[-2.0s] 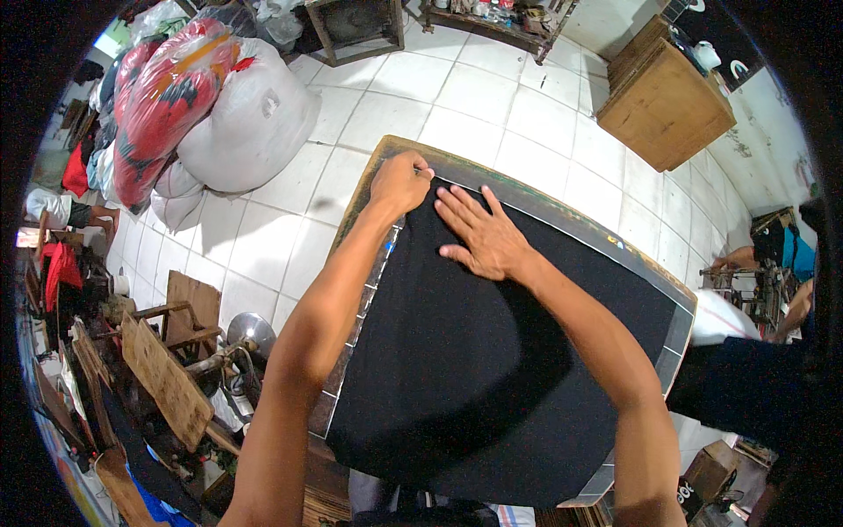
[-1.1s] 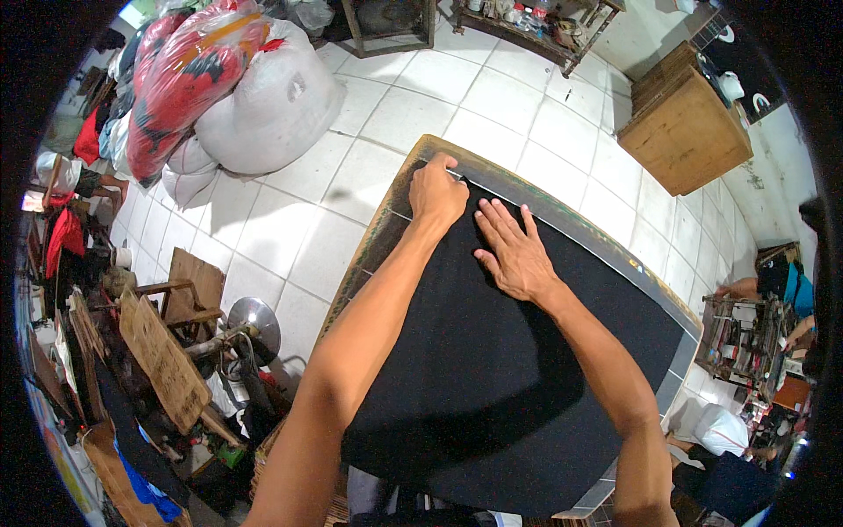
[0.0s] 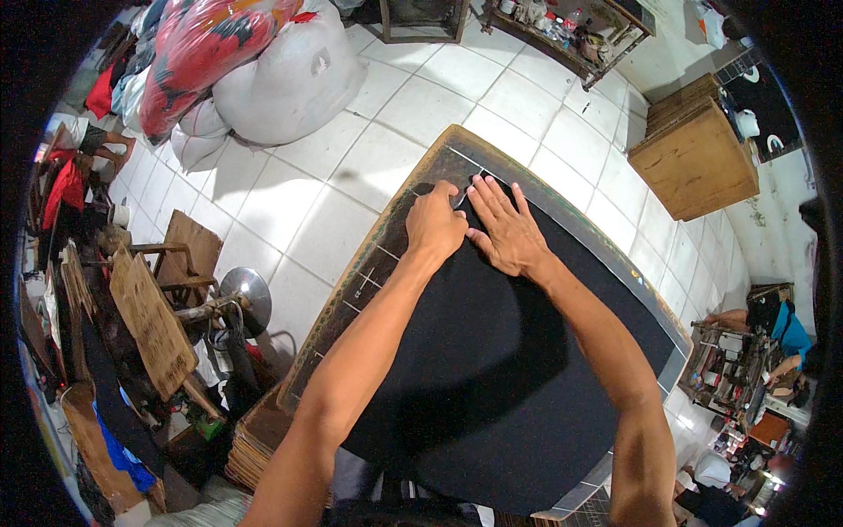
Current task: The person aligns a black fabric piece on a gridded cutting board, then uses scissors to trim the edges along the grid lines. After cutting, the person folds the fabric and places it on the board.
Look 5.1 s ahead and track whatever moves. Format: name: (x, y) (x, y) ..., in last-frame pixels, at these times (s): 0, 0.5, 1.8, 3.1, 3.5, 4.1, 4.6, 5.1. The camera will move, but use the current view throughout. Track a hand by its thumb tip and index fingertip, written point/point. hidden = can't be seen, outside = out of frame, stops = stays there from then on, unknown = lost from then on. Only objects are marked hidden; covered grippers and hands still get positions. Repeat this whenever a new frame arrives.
wide black fabric panel: (507, 360) (507, 361) (496, 368) (498, 369) (499, 371) (494, 375) (492, 375) (487, 380)
left hand: (461, 215)/(452, 195) (451, 225)/(443, 207) (429, 269)/(421, 246) (413, 301)/(405, 279) (406, 314)/(396, 291) (396, 329)/(385, 303) (389, 341)/(380, 316) (386, 357)/(374, 335)
right hand: (469, 231)/(473, 188) (456, 250)/(461, 204) unknown

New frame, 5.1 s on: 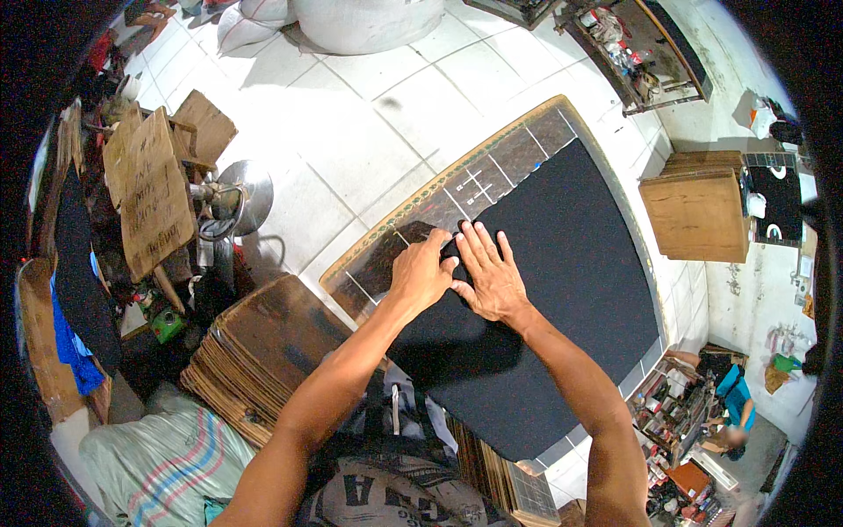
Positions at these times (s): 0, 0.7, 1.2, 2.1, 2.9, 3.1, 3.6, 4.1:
left hand: (451, 260)/(445, 237) (433, 272)/(430, 250) (421, 280)/(419, 257) (402, 297)/(399, 272) (373, 317)/(355, 287) (447, 346)/(440, 308) (447, 339)/(417, 286) (533, 300)/(528, 245)

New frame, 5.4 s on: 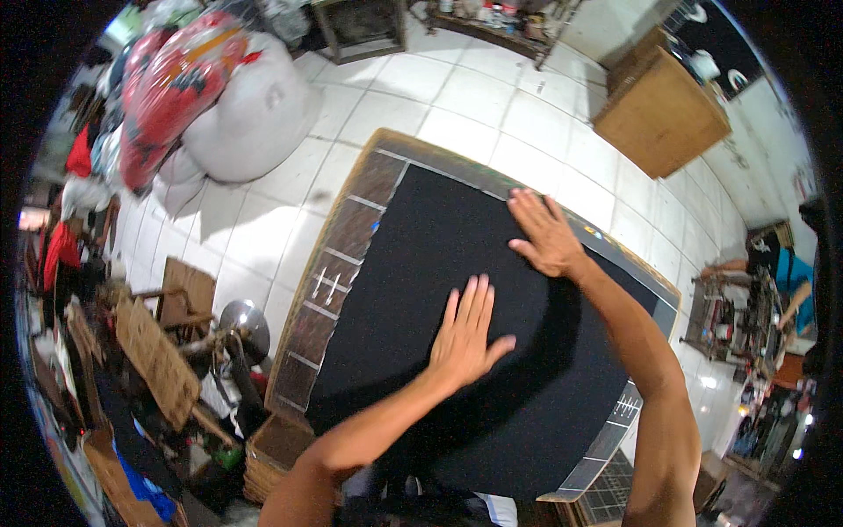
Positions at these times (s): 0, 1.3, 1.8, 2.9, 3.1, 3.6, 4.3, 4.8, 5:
left hand: (506, 338)/(478, 287) (399, 477)/(389, 448) (399, 369)/(364, 328) (383, 388)/(344, 350) (362, 423)/(322, 393) (561, 440)/(584, 405) (570, 373)/(572, 326) (456, 310)/(422, 265) (469, 229)/(438, 180)
right hand: (514, 244)/(516, 200) (397, 414)/(394, 376) (424, 438)/(421, 400) (410, 211)/(419, 167) (379, 323)/(387, 276) (508, 447)/(543, 434) (531, 433)/(560, 404) (505, 367)/(520, 324) (498, 361)/(509, 316)

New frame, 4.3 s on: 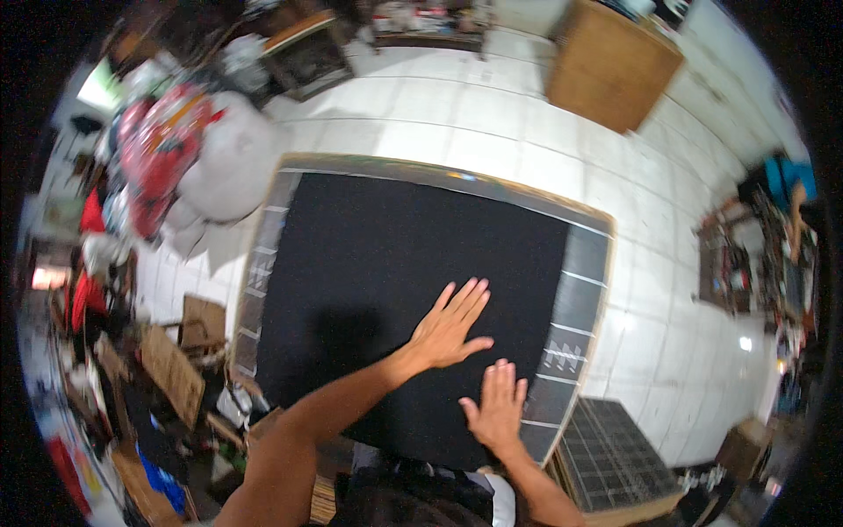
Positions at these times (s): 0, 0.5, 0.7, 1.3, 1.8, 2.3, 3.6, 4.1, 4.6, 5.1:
gridded board: (614, 456) (614, 456) (614, 456) (614, 456) (614, 456) (614, 456) (614, 456) (619, 467) (618, 461) (620, 431)
left hand: (485, 333)/(476, 282) (355, 282)/(324, 250) (358, 212)/(333, 181) (405, 234)/(399, 188) (357, 274)/(323, 238) (316, 373)/(284, 348) (379, 405)/(363, 376) (369, 408)/(341, 382) (386, 428)/(353, 398) (401, 432)/(364, 400)
right hand: (462, 403)/(492, 371) (409, 331)/(419, 287) (402, 325)/(409, 282) (400, 325)/(408, 283) (404, 323)/(410, 279) (347, 293)/(349, 250) (589, 484)/(608, 486) (596, 490)/(611, 500) (605, 486)/(617, 498) (648, 453)/(642, 455)

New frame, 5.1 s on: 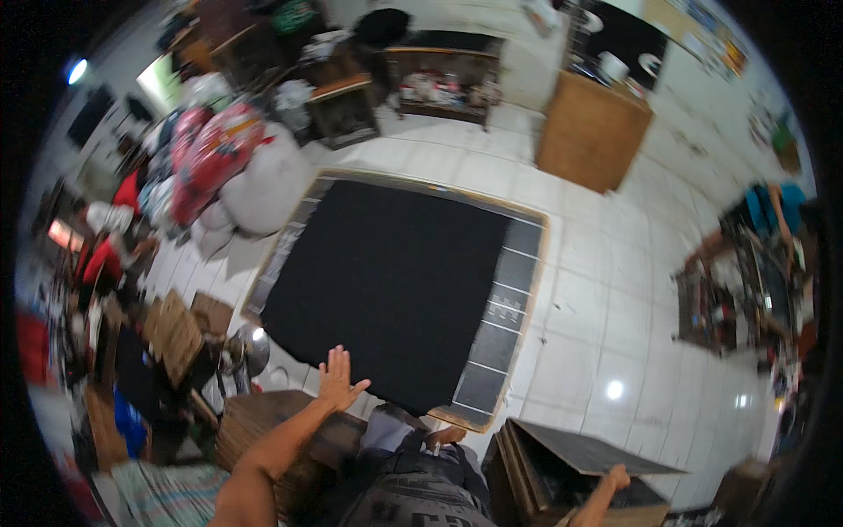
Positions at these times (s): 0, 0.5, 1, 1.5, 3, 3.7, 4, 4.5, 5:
gridded board: (593, 451) (673, 336) (472, 109) (388, 167) (392, 278) (379, 276) (364, 264) (386, 277) (386, 277)
left hand: (369, 384)/(343, 352) (487, 284)/(480, 220) (295, 99)/(296, 86) (216, 209)/(223, 209) (252, 330)/(250, 298) (259, 297)/(269, 300) (263, 306)/(256, 314) (154, 423)/(155, 430) (158, 423)/(158, 424)
right hand: (623, 466)/(618, 470) (741, 422)/(748, 401) unknown

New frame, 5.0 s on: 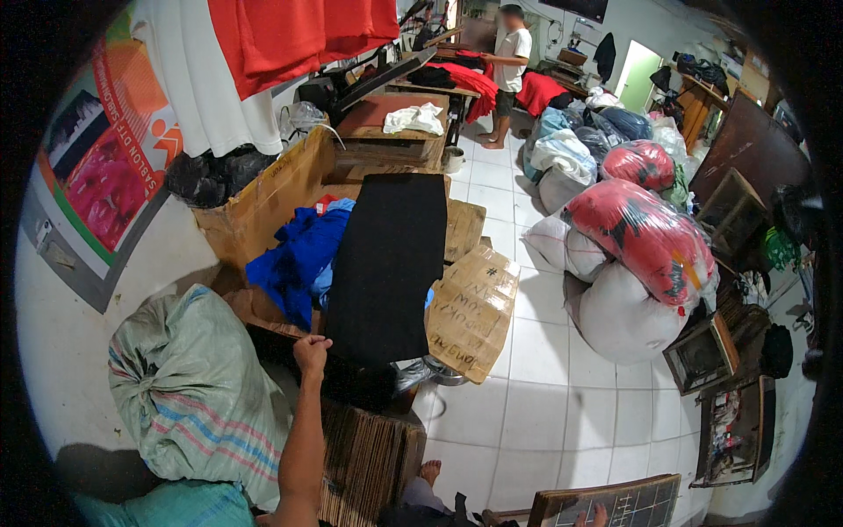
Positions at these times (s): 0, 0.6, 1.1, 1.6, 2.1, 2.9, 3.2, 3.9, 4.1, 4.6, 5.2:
long black fabric piece: (385, 263) (402, 244) (623, 353) outside hidden outside outside outside outside outside outside
left hand: (326, 340)/(323, 339) (406, 286)/(408, 278) (486, 290)/(491, 282) (687, 411)/(696, 390) outside outside (558, 520)/(565, 517) (574, 482)/(571, 480) (597, 479)/(597, 476) (713, 469)/(710, 470) (628, 498)/(634, 484)
right hand: (582, 516)/(600, 508) (394, 297)/(418, 259) (745, 327)/(750, 310) unknown

